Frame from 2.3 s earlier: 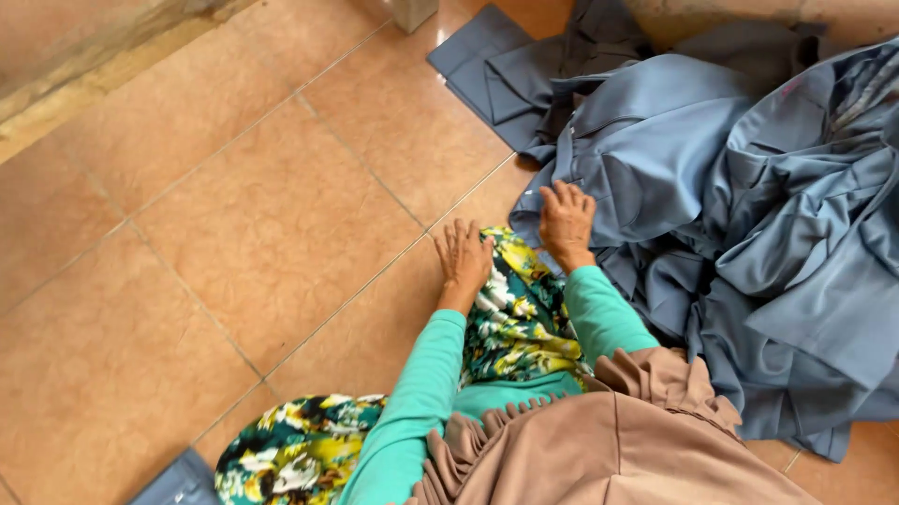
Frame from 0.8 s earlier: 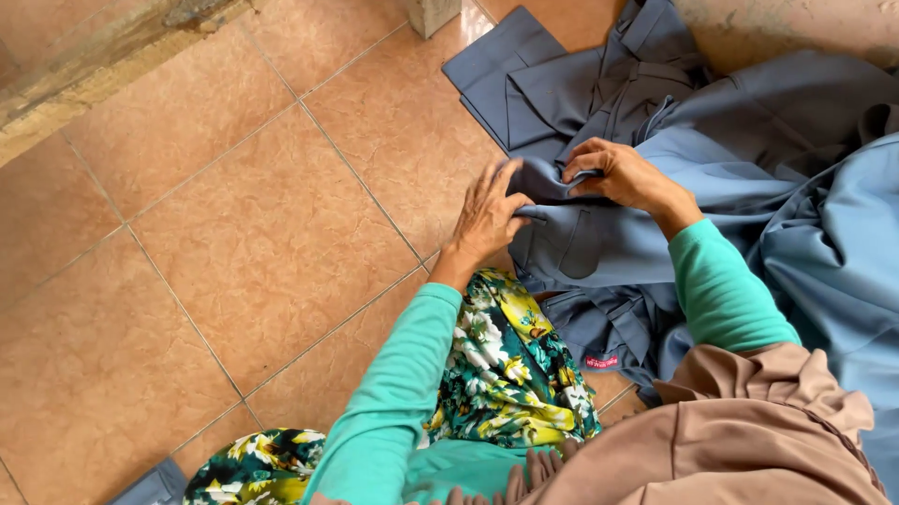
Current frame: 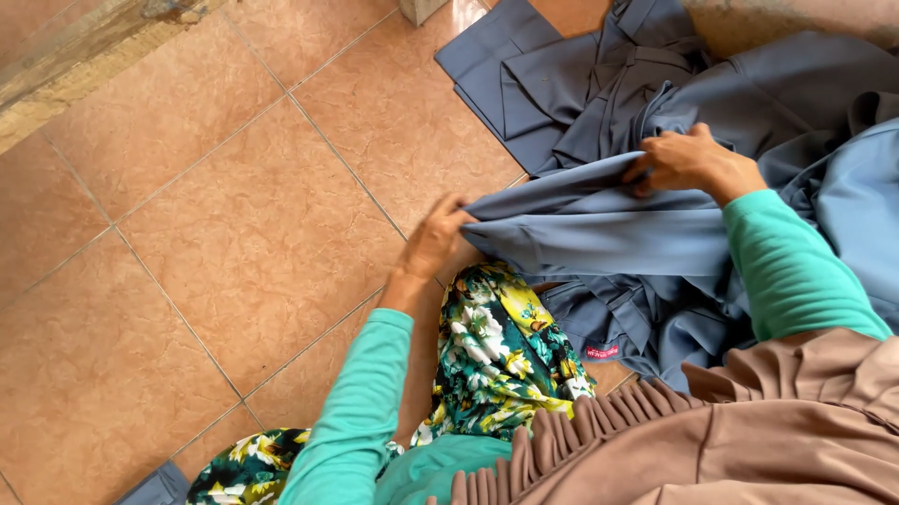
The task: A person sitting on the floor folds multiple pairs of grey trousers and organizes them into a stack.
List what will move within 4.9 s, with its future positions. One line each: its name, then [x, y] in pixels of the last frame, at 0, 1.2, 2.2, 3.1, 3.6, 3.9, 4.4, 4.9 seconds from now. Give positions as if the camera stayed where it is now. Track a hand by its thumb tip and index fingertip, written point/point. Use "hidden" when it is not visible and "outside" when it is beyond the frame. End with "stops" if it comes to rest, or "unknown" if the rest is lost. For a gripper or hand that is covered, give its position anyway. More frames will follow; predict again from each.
grey trousers: [632, 224] [504, 229] [493, 230] [507, 233] [474, 237] [427, 180] [227, 214] [245, 281]
left hand: [460, 224]/[474, 227] [338, 299]/[350, 276] [346, 292]/[313, 241] [326, 261]/[316, 246] [278, 246]/[259, 239] [226, 219]/[211, 211] [115, 363]/[112, 352] [194, 388]/[218, 401]
right hand: [633, 195]/[634, 179] [489, 190]/[486, 183] [412, 216]/[407, 202] [429, 252]/[428, 245] [547, 208]/[561, 200] [566, 80]/[584, 75] [386, 180]/[384, 173] [314, 312]/[322, 308]

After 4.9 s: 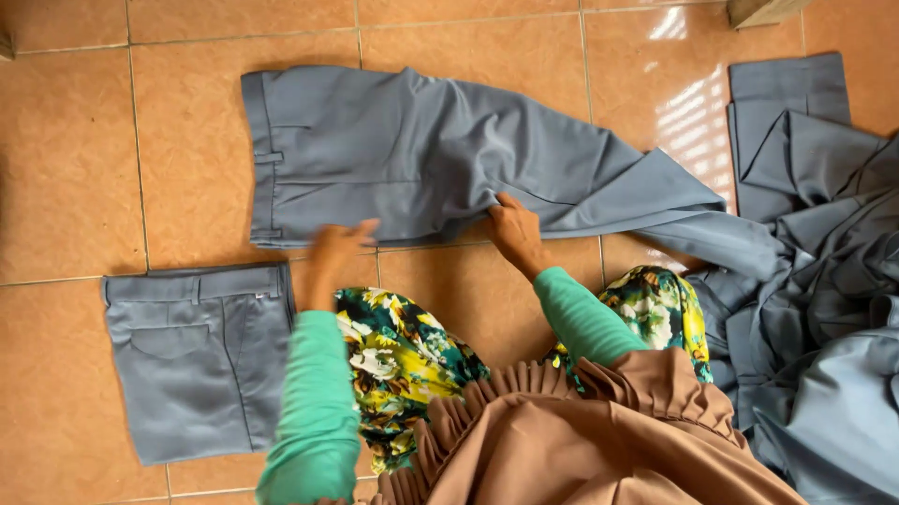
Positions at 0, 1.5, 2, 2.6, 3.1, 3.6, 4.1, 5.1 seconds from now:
grey trousers: [478, 157] [414, 192] [407, 193] [414, 194] [417, 194] [414, 194] [561, 183] [454, 163]
left hand: [373, 220]/[372, 243] [284, 242]/[261, 260] [399, 271]/[400, 261] [411, 273]/[407, 269] [408, 269]/[410, 274] [403, 272]/[406, 253] [583, 275]/[602, 242] [463, 221]/[461, 200]
right hand: [486, 220]/[494, 221] [583, 286]/[565, 263] [569, 255]/[586, 248] [578, 262]/[584, 259] [563, 243]/[593, 236] [564, 227]/[574, 228] [848, 163]/[871, 148] [607, 221]/[633, 202]

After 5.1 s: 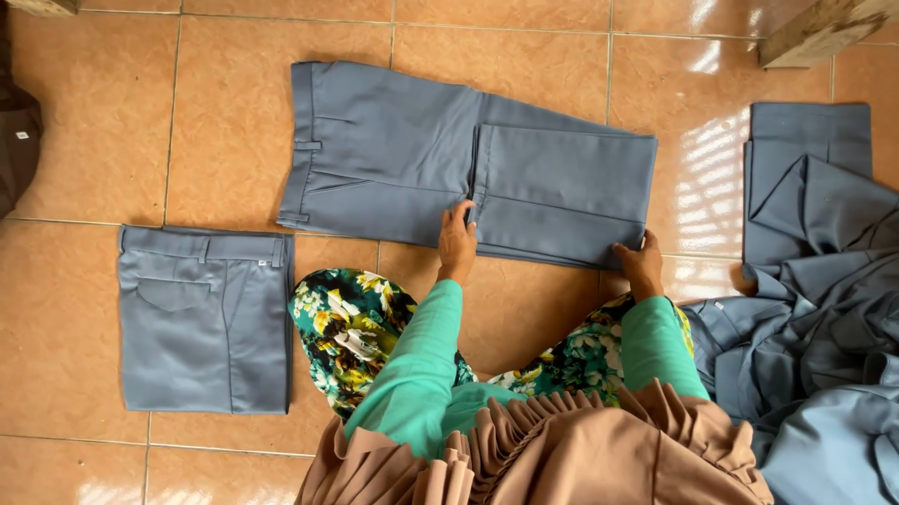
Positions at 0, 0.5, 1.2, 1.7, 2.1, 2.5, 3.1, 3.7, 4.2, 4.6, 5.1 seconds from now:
grey trousers: [471, 168] [534, 200] [504, 227] [504, 222] [487, 234] [423, 232] [499, 208] [487, 236] [442, 211] [131, 309] [215, 322]
left hand: [472, 225]/[472, 204] [538, 285]/[545, 259] [442, 243]/[435, 237] [443, 262]/[407, 246] [449, 271]/[449, 265] [465, 226]/[425, 217] [504, 285]/[494, 291] [481, 305]/[465, 301] [379, 292]/[376, 280] [152, 414]/[126, 401] [254, 408]/[230, 415]
right hand: [613, 244]/[642, 229] [658, 225]/[673, 209] [540, 280]/[550, 252] [532, 315]/[549, 270] [553, 313]/[547, 264] [508, 302]/[499, 292] [527, 291]/[525, 284] [570, 212]/[573, 221] [492, 127]/[503, 121] [191, 203]/[187, 174] [272, 269]/[298, 250]

